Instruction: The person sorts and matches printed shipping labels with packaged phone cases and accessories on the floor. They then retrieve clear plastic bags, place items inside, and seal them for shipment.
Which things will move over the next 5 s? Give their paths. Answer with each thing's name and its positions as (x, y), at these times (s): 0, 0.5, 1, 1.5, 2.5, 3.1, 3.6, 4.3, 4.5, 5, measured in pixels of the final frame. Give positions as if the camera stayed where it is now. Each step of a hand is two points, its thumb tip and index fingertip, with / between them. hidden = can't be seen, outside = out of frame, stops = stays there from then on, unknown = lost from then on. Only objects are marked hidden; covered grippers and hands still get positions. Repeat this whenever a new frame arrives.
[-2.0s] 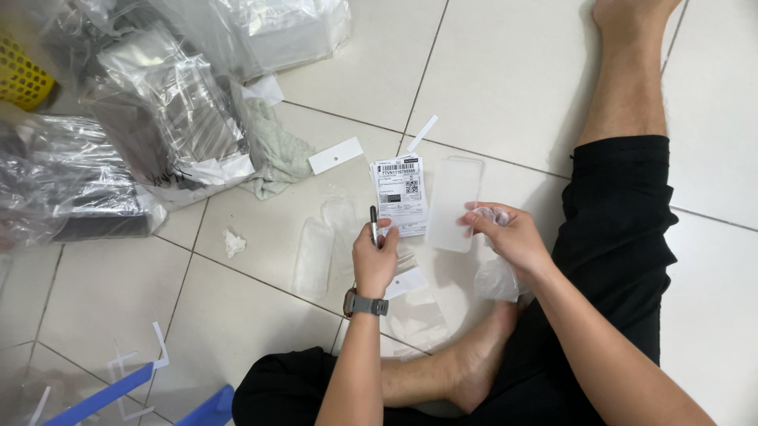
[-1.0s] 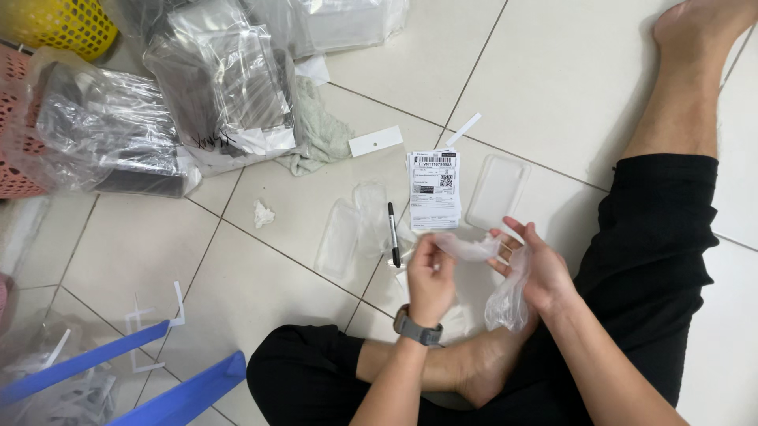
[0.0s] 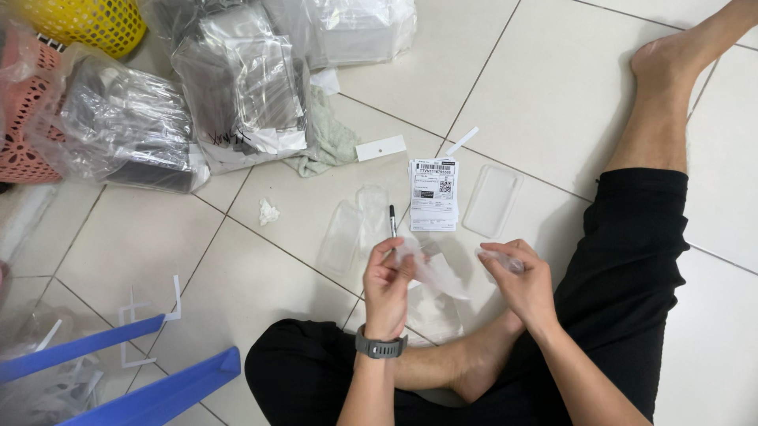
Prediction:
clear phone case: (490, 201) (490, 201) (490, 201) (490, 201) (490, 201) (490, 201) (491, 202) (456, 241) (421, 228) (452, 280)
crumpled plastic wrap: (441, 270) (478, 289) (468, 296) (469, 289) (474, 332) (484, 297) stops
clear bag with white header: (434, 308) (434, 308) (434, 308) (434, 308) (434, 308) (494, 279) (554, 235) (473, 272) (459, 275) (462, 282)
clear bag with white header: hidden hidden hidden hidden (411, 250) (384, 209) stops
left hand: (410, 262)/(407, 245) (470, 277)/(468, 268) (468, 284)/(453, 278) (467, 296)/(463, 285) (431, 276)/(426, 262) (482, 323)/(482, 305) (475, 207)/(469, 205) (419, 224)/(419, 221) (388, 212)/(386, 206) (451, 240)/(459, 232)
right hand: (483, 261)/(482, 252) (478, 265)/(473, 263) (470, 258)/(459, 263) (476, 281)/(477, 275) (479, 331)/(462, 298) (501, 236)/(480, 236) (593, 224)/(584, 216) (522, 211)/(477, 219) (487, 239)/(467, 226) (476, 234)/(450, 236)

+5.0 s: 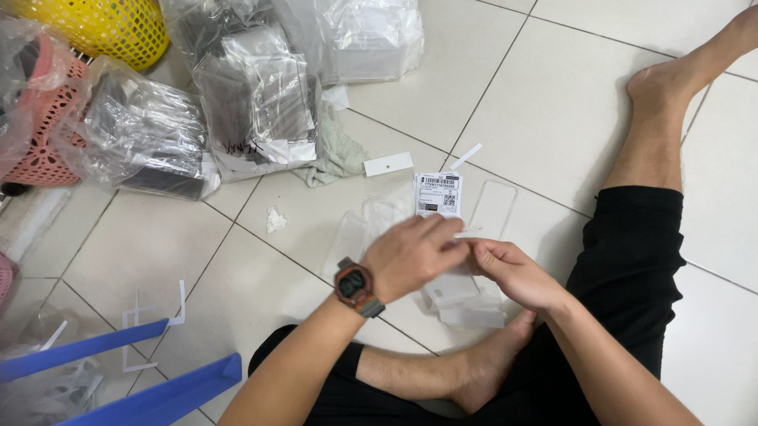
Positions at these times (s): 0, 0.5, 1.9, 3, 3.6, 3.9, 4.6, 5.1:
clear phone case: (455, 288) (454, 310) (450, 318) (467, 317) (433, 289) (433, 289) hidden hidden
clear bag with white header: (464, 288) (459, 307) (457, 309) (477, 332) (426, 309) stops
clear bag with white header: (386, 213) (386, 213) (386, 213) (386, 213) (402, 205) (392, 238) (572, 227) (614, 233)
left hand: (454, 249)/(462, 241) (459, 282)/(446, 264) (433, 267)/(449, 266) (425, 284)/(441, 288) (390, 252)/(396, 240) (375, 239)/(381, 230) (500, 240)/(509, 221) (464, 217)/(457, 219)
right hand: (478, 246)/(453, 247) (473, 231)/(438, 235) (505, 216)/(467, 220) (484, 279)/(471, 262) (468, 272)/(466, 243) (429, 295)/(427, 242) (544, 250)/(544, 229) (620, 235)/(610, 216)

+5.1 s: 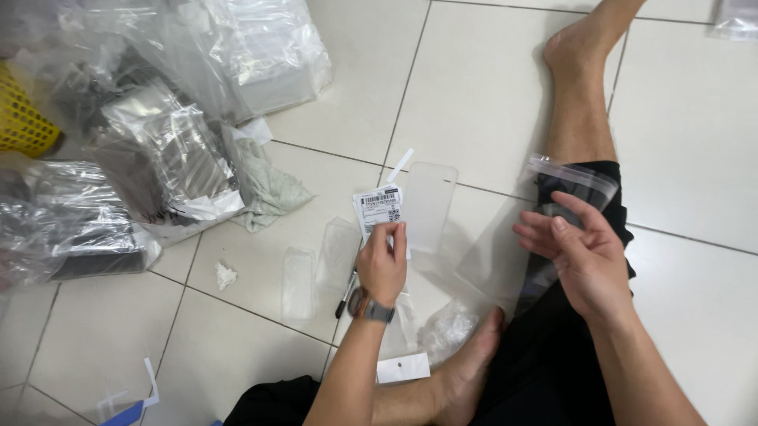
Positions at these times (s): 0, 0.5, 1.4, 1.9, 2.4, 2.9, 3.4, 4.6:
clear phone case: (428, 207) (362, 246) (411, 327) (404, 336) (397, 345) (390, 354) (426, 331) (440, 258)
clear bag with white header: (539, 231) (454, 258) (393, 345) (384, 355) (375, 365) (367, 374) (420, 330) (442, 245)
left hand: (405, 230)/(399, 233) (323, 269)/(319, 265) (399, 307)/(391, 291) (325, 296)/(320, 278) (280, 323)/(265, 299) (208, 288)/(221, 289) (389, 274)/(409, 267) (419, 268)/(414, 272)
right hand: (556, 220)/(544, 200) (483, 241)/(460, 228) (420, 259)/(395, 255) (379, 222)/(371, 217) (345, 225)/(335, 213) (399, 267)/(375, 257) (440, 253)/(422, 239) (500, 219)/(488, 221)

